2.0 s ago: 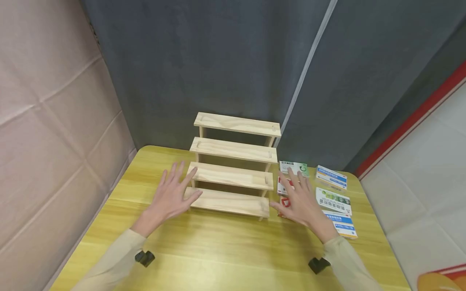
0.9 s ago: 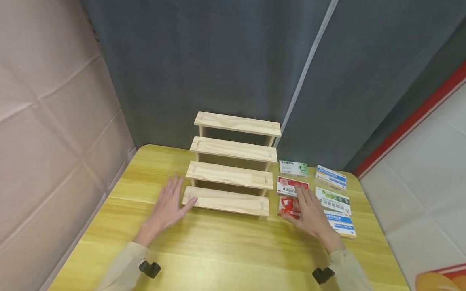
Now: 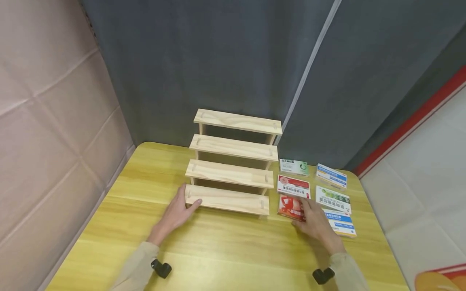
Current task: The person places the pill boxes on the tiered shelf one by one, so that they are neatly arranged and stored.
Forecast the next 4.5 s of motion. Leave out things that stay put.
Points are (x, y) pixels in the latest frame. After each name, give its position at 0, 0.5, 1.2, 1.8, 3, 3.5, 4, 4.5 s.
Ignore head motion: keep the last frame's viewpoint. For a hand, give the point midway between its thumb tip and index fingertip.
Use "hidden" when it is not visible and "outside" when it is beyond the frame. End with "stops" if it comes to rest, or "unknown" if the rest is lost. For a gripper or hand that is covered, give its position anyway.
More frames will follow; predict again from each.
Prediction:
red pill box: (293, 208) (293, 208) (295, 208) (298, 203) (302, 177) (302, 163) (295, 152) (286, 146)
right hand: (296, 210) (300, 211) (302, 212) (306, 210) (310, 186) (310, 172) (305, 160) (296, 153)

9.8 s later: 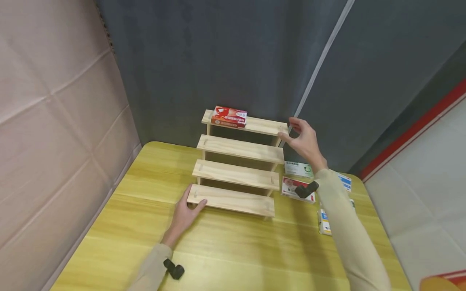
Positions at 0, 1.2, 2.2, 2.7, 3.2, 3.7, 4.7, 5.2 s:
large blue and white pill box with yellow stripe: (325, 223) (325, 223) (325, 223) (325, 223) (325, 223) (325, 223) (343, 217) (343, 219)
right hand: (285, 127) (313, 153) (333, 174) (342, 189) (351, 204) (353, 216) (348, 229) (349, 232)

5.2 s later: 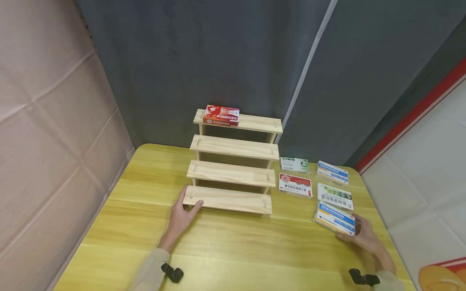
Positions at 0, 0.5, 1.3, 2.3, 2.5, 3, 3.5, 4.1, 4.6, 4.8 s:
large blue and white pill box with yellow stripe: (335, 218) (335, 220) (339, 214) (345, 190) (345, 185) (344, 172) (339, 161) (332, 149) (319, 140) (312, 138)
right hand: (347, 226) (352, 227) (355, 223) (359, 203) (359, 200) (356, 186) (350, 173) (344, 160) (332, 150) (325, 148)

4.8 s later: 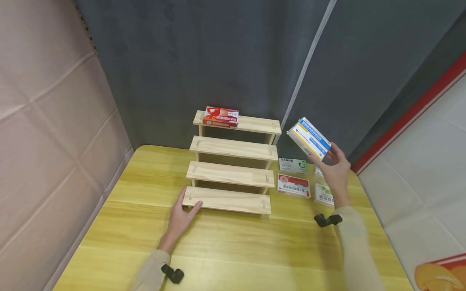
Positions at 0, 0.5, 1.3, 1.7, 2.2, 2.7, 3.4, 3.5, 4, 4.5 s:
large blue and white pill box with yellow stripe: (309, 139) (294, 136) (277, 128) (272, 126) (265, 121) (260, 122) stops
right hand: (323, 148) (307, 144) (291, 134) (286, 129) (279, 123) (274, 122) (276, 125) (277, 125) (284, 132) (297, 142)

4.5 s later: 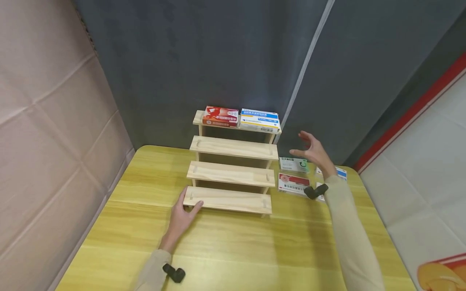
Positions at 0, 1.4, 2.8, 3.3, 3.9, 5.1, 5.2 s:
white pill box with red band: (294, 185) (294, 185) (292, 184) (296, 183) (302, 174) (308, 158) (308, 157)
right hand: (297, 141) (303, 171) (301, 188) (307, 187) (313, 180) (321, 167) (321, 166)

